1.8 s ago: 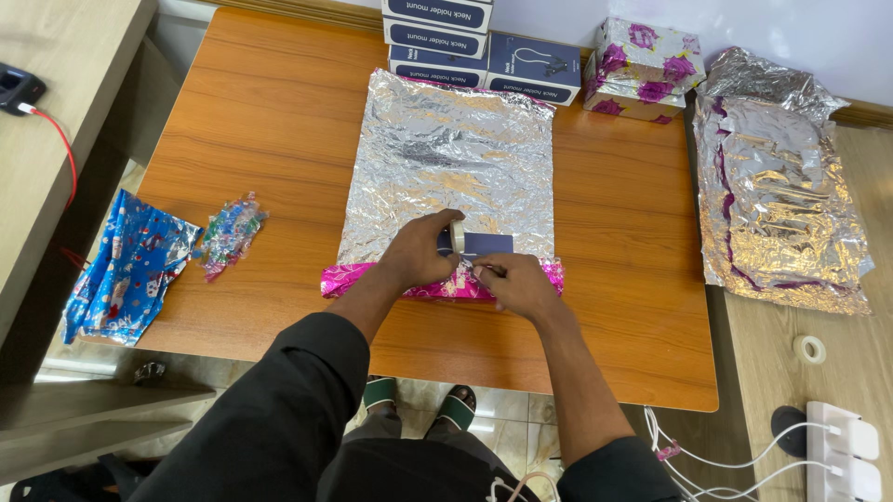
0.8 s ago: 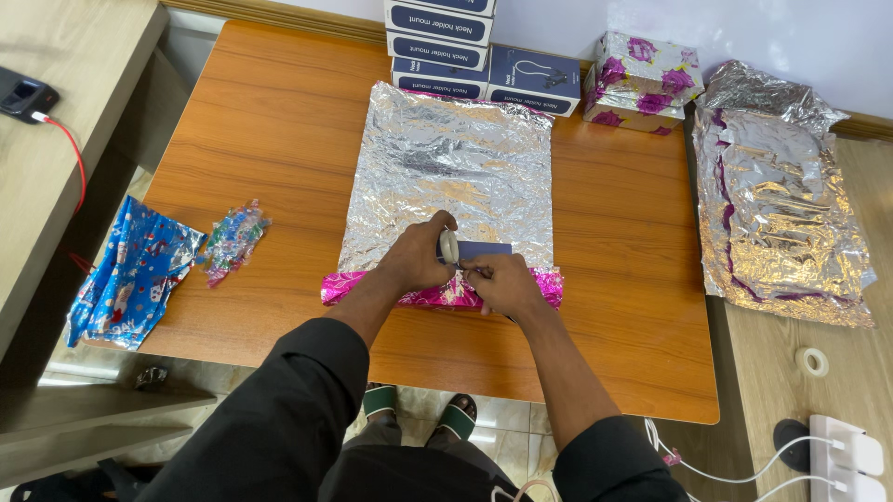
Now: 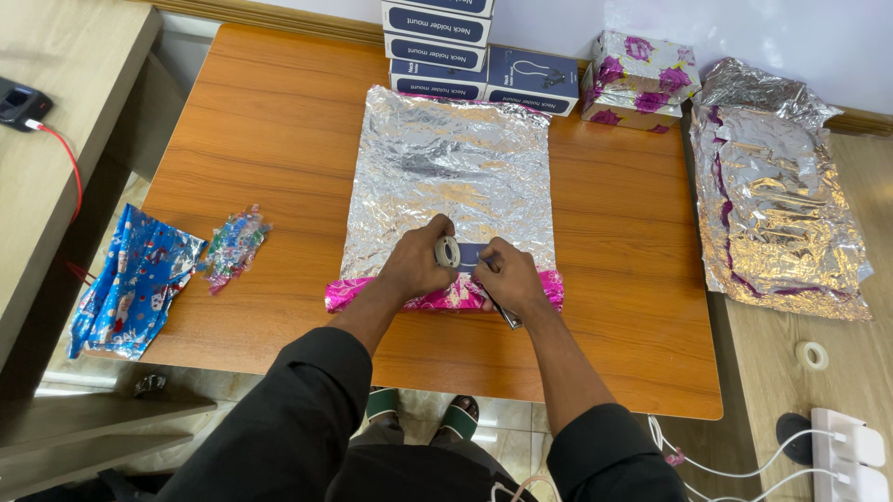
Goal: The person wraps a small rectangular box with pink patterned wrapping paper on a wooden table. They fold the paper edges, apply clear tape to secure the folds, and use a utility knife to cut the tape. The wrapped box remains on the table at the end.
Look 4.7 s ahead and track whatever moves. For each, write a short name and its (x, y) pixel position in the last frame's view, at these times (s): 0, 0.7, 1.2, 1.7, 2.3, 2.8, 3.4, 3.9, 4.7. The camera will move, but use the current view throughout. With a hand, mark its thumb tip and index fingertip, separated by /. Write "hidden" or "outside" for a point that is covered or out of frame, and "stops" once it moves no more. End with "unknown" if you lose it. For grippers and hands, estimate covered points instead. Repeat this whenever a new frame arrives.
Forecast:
roll of clear tape: (446, 252) (446, 251) (445, 253) (441, 247) (431, 236) (413, 225) (431, 224) (448, 218) (428, 198)
small metal cutter: (501, 305) (479, 288) (477, 294) hidden hidden hidden hidden hidden hidden
left hand: (452, 268)/(449, 235) (453, 271)/(446, 235) (453, 272)/(446, 238) (452, 268)/(440, 232) (441, 253)/(425, 220) (428, 241)/(407, 211) (446, 235)/(428, 212) (459, 233)/(439, 206) (442, 218)/(423, 182)
right hand: (476, 265)/(480, 260) (457, 286)/(459, 274) (461, 288)/(461, 274) (457, 288)/(463, 273) (449, 287)/(458, 260) (473, 262)/(481, 249) (453, 250)/(469, 231) (456, 254)/(466, 238) (458, 236)/(470, 217)

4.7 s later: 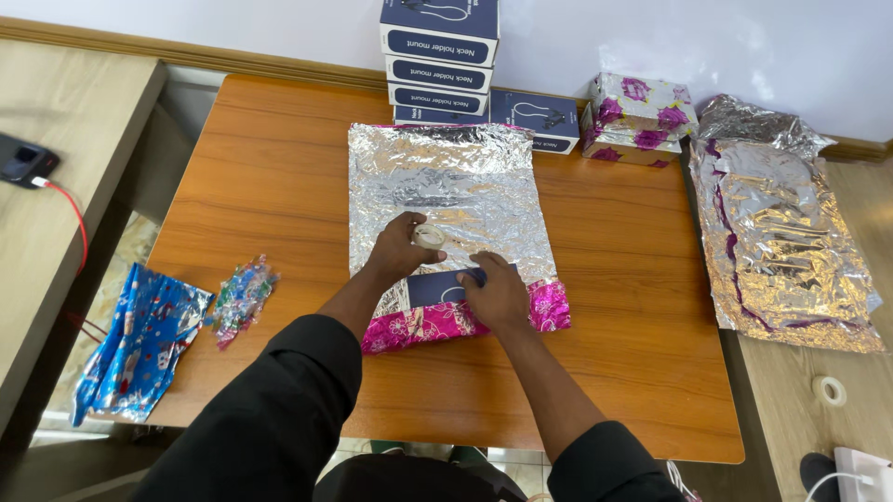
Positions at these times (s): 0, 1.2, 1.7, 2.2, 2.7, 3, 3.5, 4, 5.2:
roll of clear tape: (428, 237) (424, 288) (418, 282) (425, 282) (424, 281) stops
small metal cutter: hidden (470, 359) (440, 364) (427, 374) (422, 373) (424, 373) (428, 376) (430, 377) (433, 370)
left hand: (444, 257)/(423, 222) (446, 300)/(438, 286) (433, 296)/(425, 267) (434, 302)/(425, 293) (432, 293)/(428, 301) (431, 288)/(430, 292) (429, 289)/(427, 292) (427, 295)/(420, 275) (425, 294)/(420, 287)
right hand: (462, 275)/(472, 256) (445, 308)/(447, 298) (433, 309)/(441, 304) (434, 309)/(441, 309) (424, 313)/(427, 309) (426, 307)/(429, 315) (423, 311)/(426, 318) (419, 313)/(423, 318) (431, 302)/(432, 299)

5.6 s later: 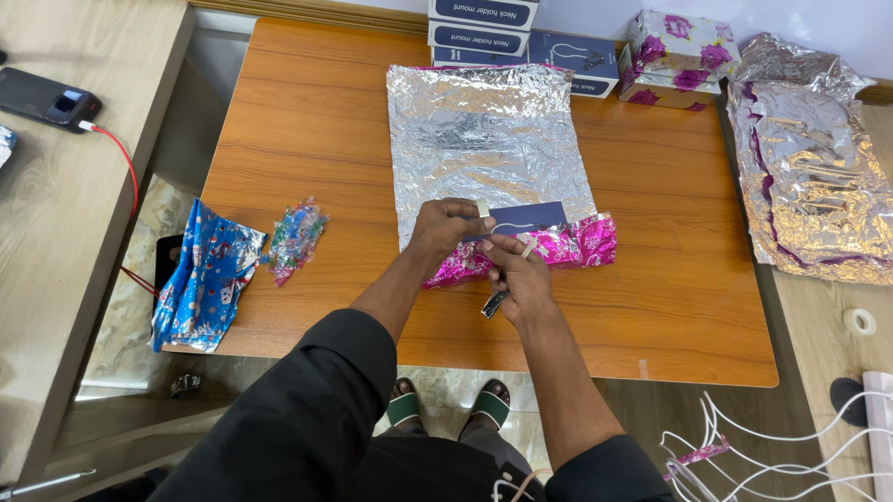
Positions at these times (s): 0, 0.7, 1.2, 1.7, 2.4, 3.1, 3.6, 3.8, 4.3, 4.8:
small metal cutter: (495, 301) (488, 304) (487, 302) (500, 295) (505, 292) (498, 255) (500, 219) (495, 221) (496, 221) (489, 220)
left hand: (492, 224)/(484, 220) (491, 228)/(483, 221) (488, 228)/(477, 217) (488, 233)/(478, 220) (485, 233)/(478, 222) (485, 231)/(473, 224) (486, 231)/(472, 214) (487, 231)/(474, 222) (483, 233)/(475, 220) (482, 242)/(463, 212)
right hand: (487, 245)/(492, 240) (484, 251)/(486, 246) (488, 247)/(489, 246) (482, 243)/(484, 245) (476, 242)/(484, 250) (477, 257)/(486, 255) (493, 221)/(497, 209) (487, 223)/(487, 211) (488, 225)/(483, 208) (475, 223)/(474, 210)

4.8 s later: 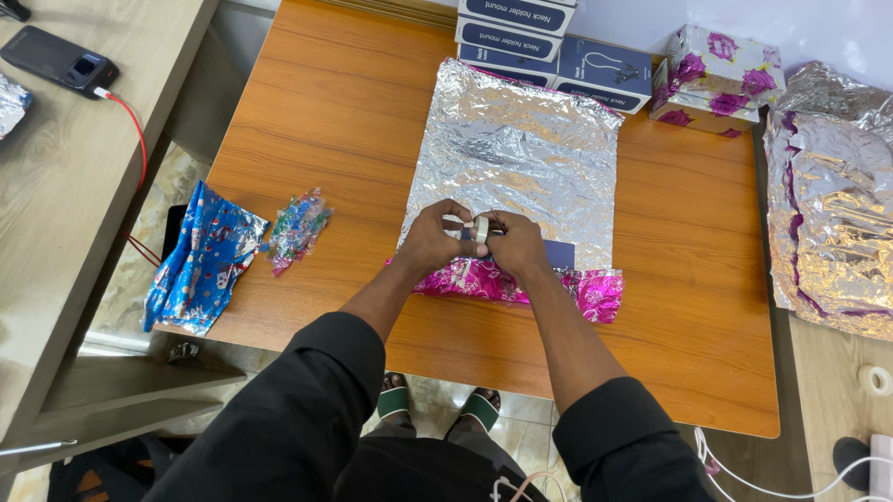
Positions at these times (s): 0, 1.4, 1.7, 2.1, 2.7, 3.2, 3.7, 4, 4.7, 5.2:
roll of clear tape: (481, 230) (481, 236) (479, 237) (481, 232) (476, 237) (475, 241) (472, 238) (466, 238) (461, 242) (458, 240)
small metal cutter: (493, 233) (495, 233) (496, 232) (496, 230) (509, 275) (520, 314) (491, 264) (491, 266) (493, 307) (494, 306)
left hand: (482, 256)/(466, 222) (479, 259)/(468, 231) (478, 263)/(466, 230) (478, 257)/(469, 234) (481, 258)/(470, 228) (465, 257)/(489, 209) (469, 255)/(482, 215) (464, 257)/(471, 217) (472, 263)/(462, 224) (465, 263)/(456, 222)
right hand: (478, 234)/(479, 221) (475, 233)/(477, 221) (483, 237)/(478, 226) (488, 230)/(481, 217) (517, 271)/(505, 226) (488, 279)/(479, 262) (488, 272)/(481, 253) (489, 273)/(480, 257) (477, 267)/(472, 261) (481, 265)/(476, 255)

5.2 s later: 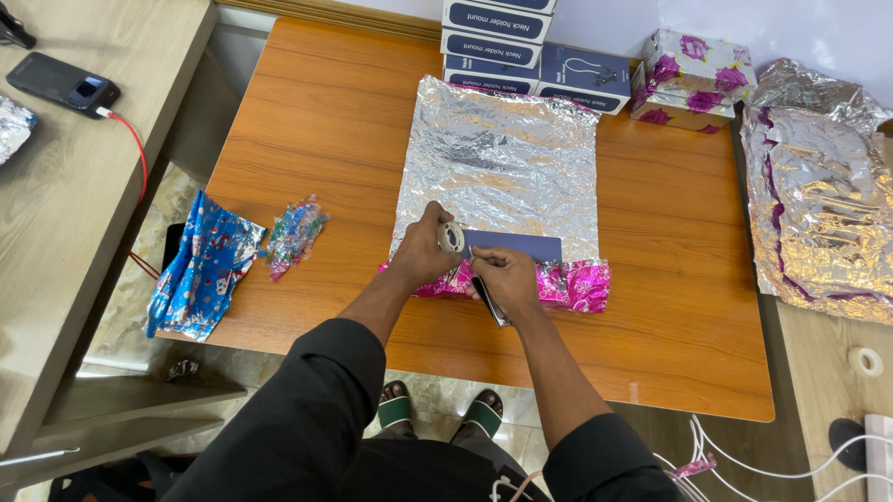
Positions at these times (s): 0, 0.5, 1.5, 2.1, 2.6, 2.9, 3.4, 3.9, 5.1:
roll of clear tape: (451, 237) (449, 237) (444, 237) (443, 236) (438, 229) (458, 221) (525, 231) (526, 226) (547, 249)
small metal cutter: (488, 300) (486, 300) (490, 293) hidden hidden hidden (597, 305) (626, 253) (560, 326)
left hand: (459, 259)/(448, 220) (457, 257)/(446, 221) (454, 259)/(439, 223) (456, 258)/(438, 224) (453, 248)/(433, 217) (475, 238)/(452, 206) (538, 252)/(514, 217) (546, 246)/(518, 214) (548, 257)/(547, 235)
right hand: (474, 260)/(470, 251) (469, 261)/(466, 256) (462, 261)/(471, 249) (459, 269)/(463, 252) (457, 273)/(466, 244) (484, 263)/(492, 242) (563, 273)/(575, 260) (596, 264)/(602, 257) (564, 268)/(570, 260)

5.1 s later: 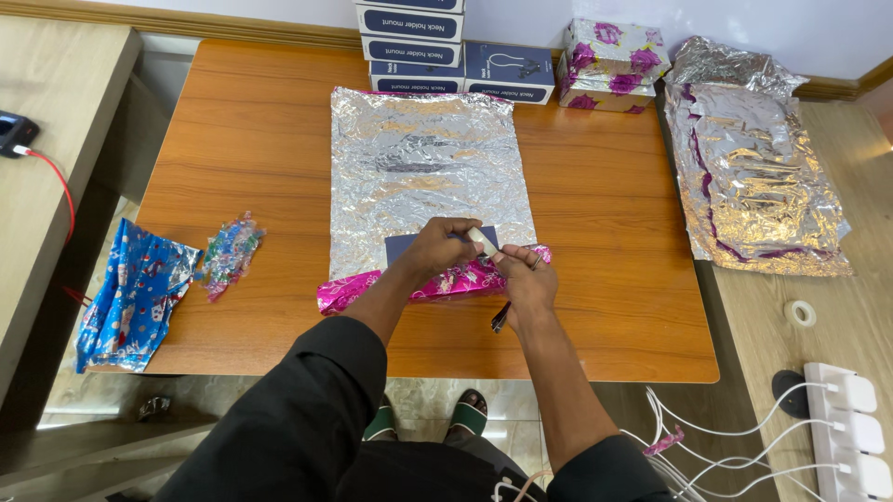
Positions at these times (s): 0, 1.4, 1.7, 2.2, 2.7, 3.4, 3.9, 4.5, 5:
small metal cutter: (501, 315) (489, 321) (493, 318) (499, 312) (516, 308) (516, 244) (498, 265) (522, 272) (522, 279)
left hand: (481, 248)/(481, 227) (474, 221)/(490, 212) (476, 220)/(490, 211) (475, 220)/(488, 210) (476, 221)/(490, 211) (480, 222)/(484, 212) (482, 226)/(485, 214) (485, 236)/(486, 223) (477, 222)/(483, 216)
right hand: (498, 257)/(504, 249) (491, 253)/(500, 255) (489, 254)/(497, 256) (491, 254)/(495, 255) (488, 255)/(496, 258) (504, 249)/(508, 226) (493, 237)/(494, 221) (489, 241)/(484, 229) (484, 240)/(481, 234)

